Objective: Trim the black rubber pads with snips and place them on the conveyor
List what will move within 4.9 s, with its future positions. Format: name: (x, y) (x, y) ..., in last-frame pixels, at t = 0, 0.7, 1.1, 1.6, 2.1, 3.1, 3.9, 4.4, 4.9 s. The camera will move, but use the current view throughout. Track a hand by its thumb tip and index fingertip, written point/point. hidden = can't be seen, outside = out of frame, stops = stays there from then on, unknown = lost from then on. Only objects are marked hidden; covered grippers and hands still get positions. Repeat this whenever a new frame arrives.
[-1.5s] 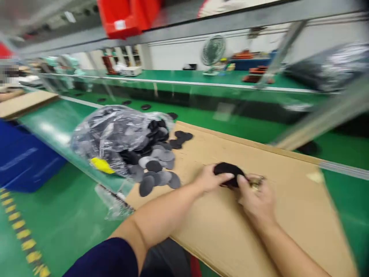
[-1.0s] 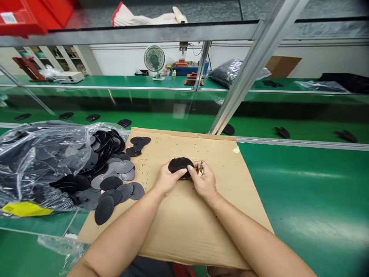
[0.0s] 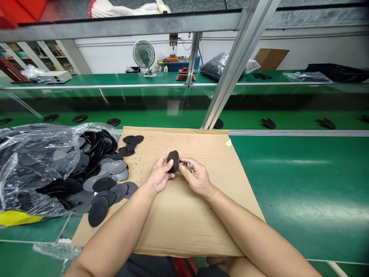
small metal snips: (190, 168) (189, 171) (200, 163) (201, 163) (196, 163) (195, 163) (202, 160) stops
bunch of black rubber pads: (173, 161) (174, 163) (161, 138) (153, 122) stops
bunch of black rubber pads: (219, 124) (219, 124) (219, 124) (219, 124) (219, 124) (219, 124) (219, 124) (211, 123) (205, 123)
pile of loose grey and black oval pads: (111, 193) (111, 193) (111, 193) (111, 193) (114, 192) (134, 166) stops
left hand: (175, 161)/(172, 156) (176, 162)/(175, 157) (163, 139)/(161, 133) (180, 145)/(179, 139) (128, 193)/(113, 174) (112, 155)/(93, 145) (186, 134)/(183, 126) (201, 128)/(202, 128) (201, 126)/(202, 122)
right hand: (181, 167)/(178, 162) (182, 169)/(179, 166) (193, 158)/(195, 156) (192, 158)/(195, 154) (187, 160)/(191, 153) (185, 161)/(188, 154) (196, 157)/(198, 153) (194, 158)/(197, 153) (193, 159)/(195, 154)

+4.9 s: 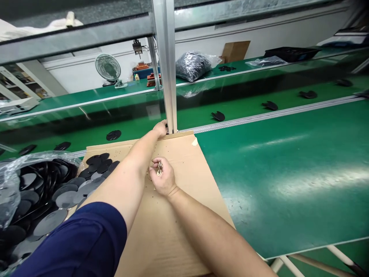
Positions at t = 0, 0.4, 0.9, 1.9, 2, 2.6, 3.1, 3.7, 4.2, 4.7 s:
small metal snips: (159, 168) (160, 169) (158, 171) (121, 182) (118, 188) (117, 200) (132, 173) (129, 175) (130, 174) (134, 170)
bunch of black rubber pads: (167, 127) (160, 124) (4, 242) hidden hidden outside outside (8, 207) (6, 209) outside
left hand: (169, 130)/(169, 126) (157, 122)/(158, 121) (104, 175)/(102, 173) unknown
right hand: (151, 169)/(153, 163) (151, 170)/(153, 163) (148, 169)/(152, 166) (121, 190)/(117, 181) (119, 192)/(114, 184) (122, 198)/(113, 197) (127, 182)/(125, 166) (126, 179)/(127, 168) (133, 177)/(130, 169) (133, 174)/(131, 166)

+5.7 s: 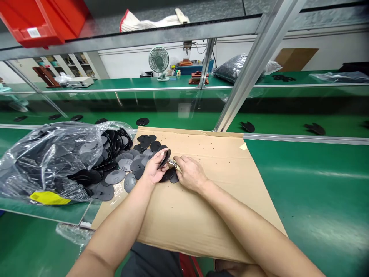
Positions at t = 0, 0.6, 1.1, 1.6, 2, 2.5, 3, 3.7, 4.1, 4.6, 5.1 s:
small metal snips: (173, 163) (173, 164) (172, 164) (166, 175) (188, 157) (191, 156) (190, 159) (188, 159) (187, 161) (184, 168) (199, 159)
bunch of black rubber pads: (164, 158) (164, 159) (165, 159) (161, 150) (157, 150) (168, 160) (170, 160) (170, 162) (169, 160) stops
single black oval rubber pad: (174, 177) (174, 177) (174, 177) (164, 181) (175, 162) (178, 161) hidden hidden hidden hidden (181, 167)
left hand: (167, 153)/(167, 149) (167, 153)/(167, 150) (167, 153)/(167, 150) (160, 149)/(156, 148) (164, 152)/(160, 149) (174, 159)/(173, 153) (176, 161)/(175, 155) (178, 163)/(176, 157) (176, 159)/(172, 153) (174, 158)/(177, 156) (172, 157)/(168, 150)
right hand: (178, 168)/(174, 160) (180, 169)/(175, 164) (181, 169)/(176, 167) (168, 180)/(165, 173) (179, 160)/(182, 160) (182, 158)/(185, 158) (182, 159)/(183, 156) (178, 161)/(180, 161) (178, 160)/(180, 162) (179, 165)/(174, 162) (191, 156)/(189, 154)

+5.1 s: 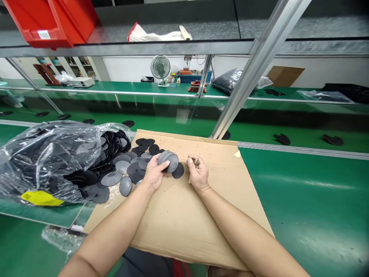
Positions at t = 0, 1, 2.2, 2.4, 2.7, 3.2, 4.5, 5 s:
small metal snips: (195, 164) (192, 163) (192, 170) (192, 171) (194, 171) (194, 170) hidden (193, 126)
bunch of black rubber pads: (168, 162) (152, 125) stops
left hand: (170, 161)/(165, 153) (166, 173)/(166, 167) (185, 182)/(183, 167) (185, 183)/(185, 172) (183, 178)/(179, 165) (180, 177)/(180, 166) (180, 173)/(180, 167) (178, 170)/(178, 166)
right hand: (188, 161)/(186, 158) (186, 163)/(188, 155) (186, 171)/(185, 166) stops

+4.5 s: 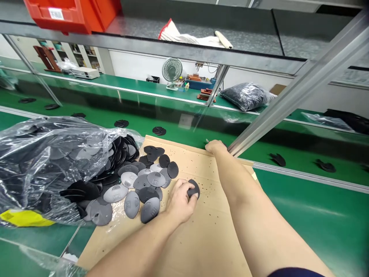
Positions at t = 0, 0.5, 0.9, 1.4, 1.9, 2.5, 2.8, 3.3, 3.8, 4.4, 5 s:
small metal snips: hidden (207, 140) (216, 193) (208, 198) (204, 195) (201, 192) (203, 192) (197, 211) (199, 199) (192, 198) (192, 198)
bunch of black rubber pads: hidden hidden (186, 176) (191, 184) (182, 180) (182, 181) (182, 180) (191, 185) (185, 186) (182, 189) (182, 190)
single black oval rubber pad: (193, 189) (193, 190) (200, 193) stops
left hand: (195, 195)/(195, 188) (194, 192)/(193, 187) (194, 183)/(190, 180) (190, 184)/(189, 178) (189, 183)/(183, 169) (190, 185)/(183, 170) (190, 183)/(182, 172) (194, 185)/(186, 177) (189, 179)/(185, 174) (192, 182)/(189, 179) (193, 181)/(190, 181)

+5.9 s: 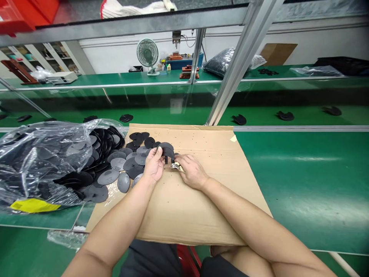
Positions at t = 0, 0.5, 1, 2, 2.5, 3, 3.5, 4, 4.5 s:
small metal snips: (176, 165) (184, 164) (195, 164) (193, 156) (189, 163) (188, 167) (191, 161) (197, 156) (214, 143)
bunch of black rubber pads: (167, 151) (163, 150) (173, 157) (177, 159) (175, 158) (177, 159) (173, 155) (158, 121) (155, 120)
single black oval rubber pad: (176, 158) (179, 168) hidden hidden hidden hidden hidden hidden hidden
left hand: (163, 148)/(159, 149) (167, 152)/(163, 152) (179, 161)/(175, 153) (179, 160)/(178, 155) (175, 156)/(176, 156) (176, 158)/(180, 157) (173, 157)/(170, 149) (165, 125)/(162, 114) (182, 161)/(181, 157)
right hand: (180, 168)/(174, 161) (184, 163)/(179, 162) (186, 163)/(185, 157) (181, 159)/(184, 160) (182, 162)/(180, 159) (182, 166)/(178, 164) (186, 161)/(185, 155) (191, 155)/(191, 151) (210, 140)/(211, 138)

